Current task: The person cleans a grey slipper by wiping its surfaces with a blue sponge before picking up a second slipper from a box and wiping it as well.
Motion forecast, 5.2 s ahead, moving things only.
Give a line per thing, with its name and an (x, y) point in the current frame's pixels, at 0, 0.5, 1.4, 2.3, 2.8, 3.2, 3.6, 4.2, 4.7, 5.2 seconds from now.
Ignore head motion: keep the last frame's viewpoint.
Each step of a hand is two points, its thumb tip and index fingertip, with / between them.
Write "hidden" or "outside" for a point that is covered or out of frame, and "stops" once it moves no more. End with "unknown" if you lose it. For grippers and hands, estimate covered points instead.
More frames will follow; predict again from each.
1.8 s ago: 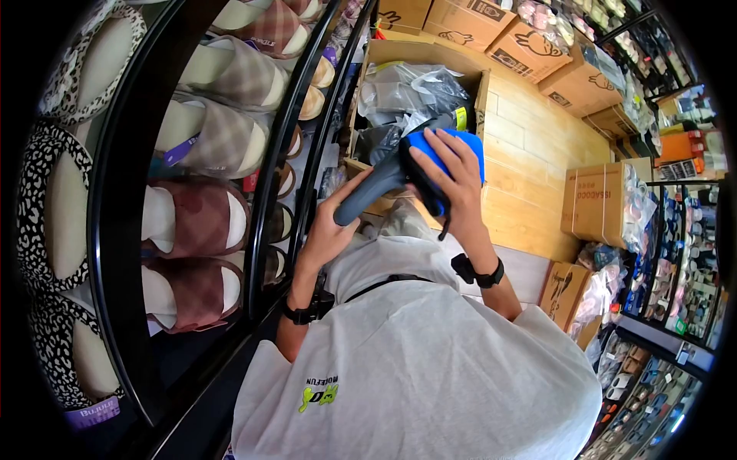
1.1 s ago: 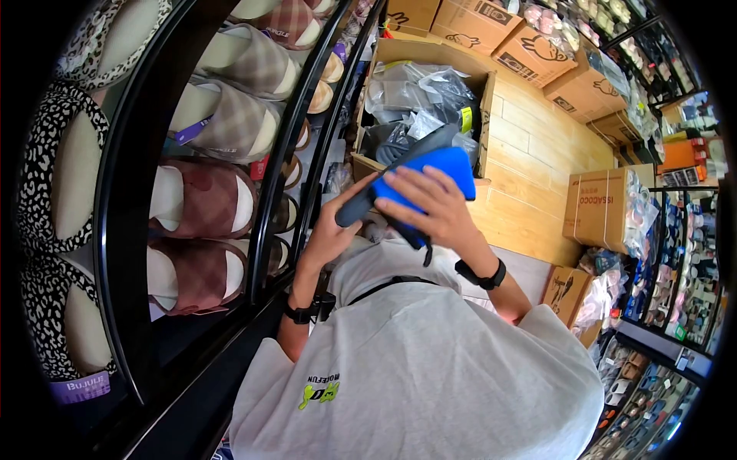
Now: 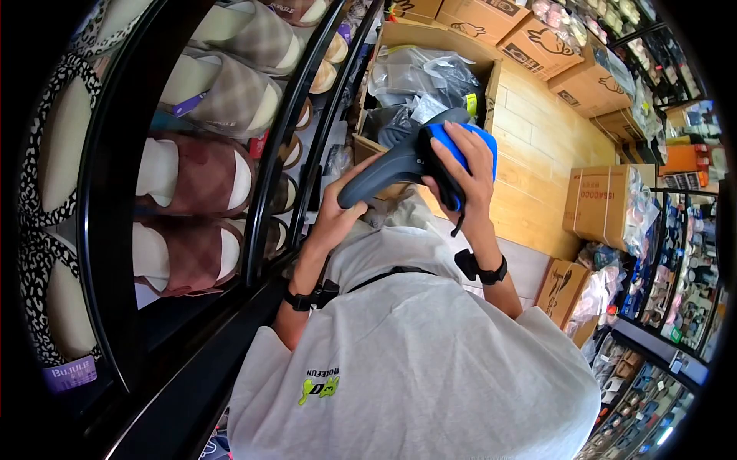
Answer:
grey slipper: (402, 160) (397, 159) (401, 162) (398, 149) (401, 139) (396, 141) (391, 130) (409, 143) (411, 150) (411, 162)
blue sponge: (461, 160) (453, 162) (447, 178) (440, 170) (446, 156) (442, 160) (427, 155) (473, 143) (476, 155) (454, 186)
left hand: (361, 203)/(381, 153) (359, 206)/(378, 153) (365, 211)/(384, 159) (368, 203)/(374, 153) (363, 198)/(375, 148) (361, 196)/(373, 148) (356, 192)/(365, 145) (375, 191)/(391, 144) (373, 193)/(392, 146) (374, 211)/(395, 163)
right hand: (419, 175)/(424, 141) (408, 183)/(410, 149) (405, 198)/(402, 167) (401, 196)/(392, 167) (404, 187)/(391, 159) (404, 195)/(389, 168) (393, 186)/(373, 161) (426, 160)/(429, 125) (424, 171)/(430, 135) (413, 206)/(410, 177)

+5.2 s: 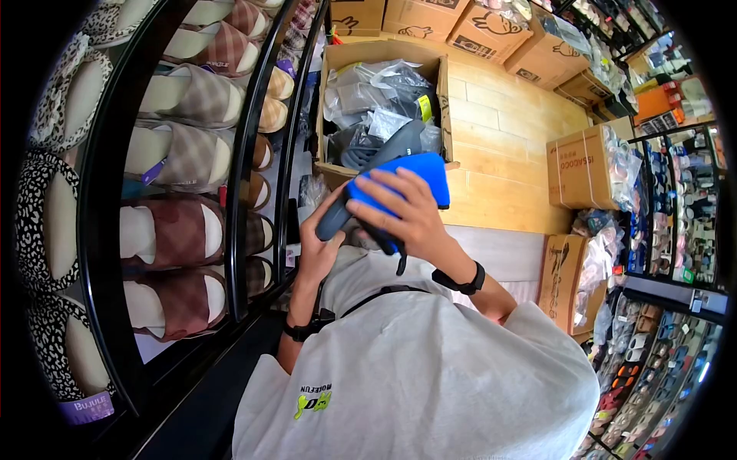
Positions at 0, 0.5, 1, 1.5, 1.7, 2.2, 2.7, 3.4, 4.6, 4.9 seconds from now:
grey slipper: (360, 179) (367, 182) (363, 190) (365, 195) (366, 203) (378, 198) (376, 193) (354, 204) (345, 193) (347, 190)
blue sponge: (398, 193) (399, 208) (407, 199) (416, 188) (415, 193) (389, 216) (378, 222) (400, 181) (375, 168) (372, 178)
left hand: (336, 233)/(345, 184) (340, 237)/(348, 188) (338, 243)/(347, 193) (338, 240)/(350, 192) (348, 238)/(357, 198) (352, 241)/(357, 206) (345, 241)/(349, 211) (335, 238)/(341, 197) (325, 221)/(329, 186) (324, 228)/(330, 189)
right hand: (366, 221)/(353, 195) (370, 238)/(355, 218) (377, 231)/(368, 207) (379, 211)/(374, 181) (374, 214)/(368, 184) (362, 244)/(340, 221) (359, 250)/(329, 234) (364, 208)/(350, 175) (342, 202)/(325, 169) (341, 210)/(324, 179)

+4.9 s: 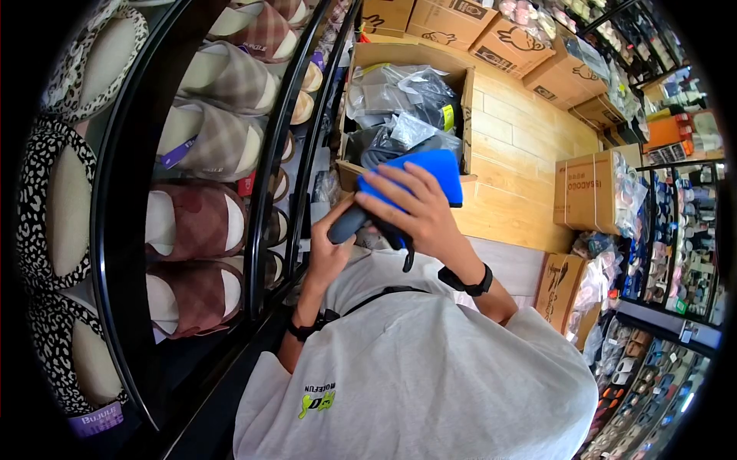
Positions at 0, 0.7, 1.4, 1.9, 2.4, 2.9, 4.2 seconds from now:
grey slipper: (378, 195) (391, 205) (419, 210) (425, 218) (425, 218) (419, 217) (428, 201)
blue sponge: (411, 189) (444, 191) (478, 209) (485, 216) (483, 217) (477, 223) (485, 215)
left hand: (350, 231)/(361, 193) (366, 235)/(378, 196) (387, 240)/(404, 203) (385, 251)/(404, 213) (383, 254)/(402, 213) (378, 255)/(398, 213) (389, 237)/(406, 197)
right hand: (375, 216)/(364, 184) (401, 211)/(399, 176) (435, 221)/(441, 190) (446, 224)/(456, 193) (443, 226)/(453, 197) (437, 232)/(447, 204) (449, 230)/(452, 194)

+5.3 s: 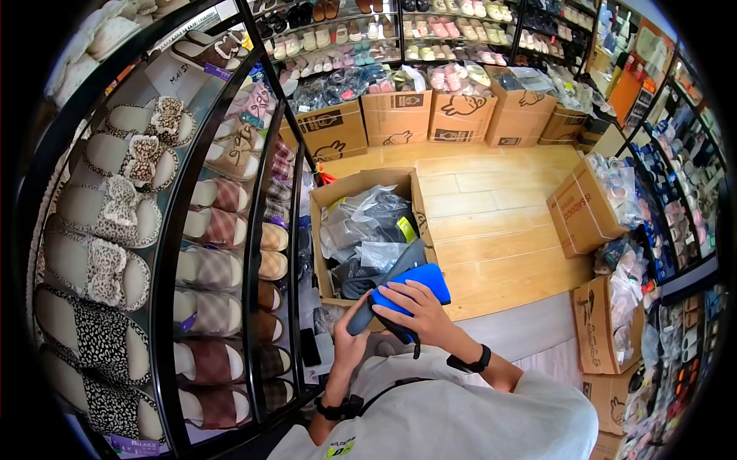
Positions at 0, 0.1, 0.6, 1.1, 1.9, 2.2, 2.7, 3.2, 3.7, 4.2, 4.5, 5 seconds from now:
grey slipper: (383, 284) (385, 283) (382, 277) (388, 253) (380, 251) (382, 253) (393, 258) (399, 252) (397, 258) (399, 262) stops
blue sponge: (412, 294) (419, 280) (419, 265) (413, 264) (396, 262) (417, 228) (430, 242) (429, 250) (432, 249) (435, 250) stops
left hand: (364, 328)/(366, 293) (365, 324)/(368, 288) (368, 318)/(370, 283) (364, 293)/(370, 258) (356, 287)/(364, 254) (360, 289)/(365, 259) (377, 291)/(377, 270) (382, 287)/(381, 268) (385, 288)/(383, 271) (385, 292)/(382, 274) (383, 296)/(382, 275) (380, 298)/(378, 279)
right hand: (389, 322)/(376, 299) (397, 304)/(385, 282) (400, 298)/(389, 273) (389, 295)/(379, 270) (371, 289)/(362, 262) (391, 250)/(384, 223) (407, 271)/(398, 246) (411, 280)/(399, 258) (412, 279)/(403, 254) (413, 281)/(404, 255) (415, 278)/(407, 252) (413, 284)/(408, 255)

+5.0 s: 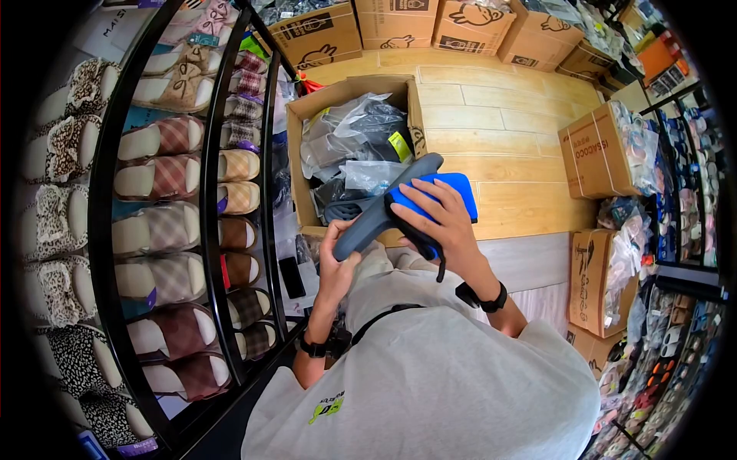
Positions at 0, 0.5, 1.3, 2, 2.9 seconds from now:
grey slipper: (383, 207) (389, 204) (389, 218) (383, 233) (373, 247)
blue sponge: (433, 206) (429, 226) (428, 233) (417, 249) (408, 266)
left hand: (357, 249)/(355, 225) (358, 252)/(361, 221) (362, 264)/(368, 221) (361, 279)/(364, 237) (351, 291)/(357, 251)
right hand: (398, 241)/(392, 206) (398, 260)/(385, 234) (402, 262)/(388, 239) (391, 276)/(376, 255) (382, 293)/(369, 272)

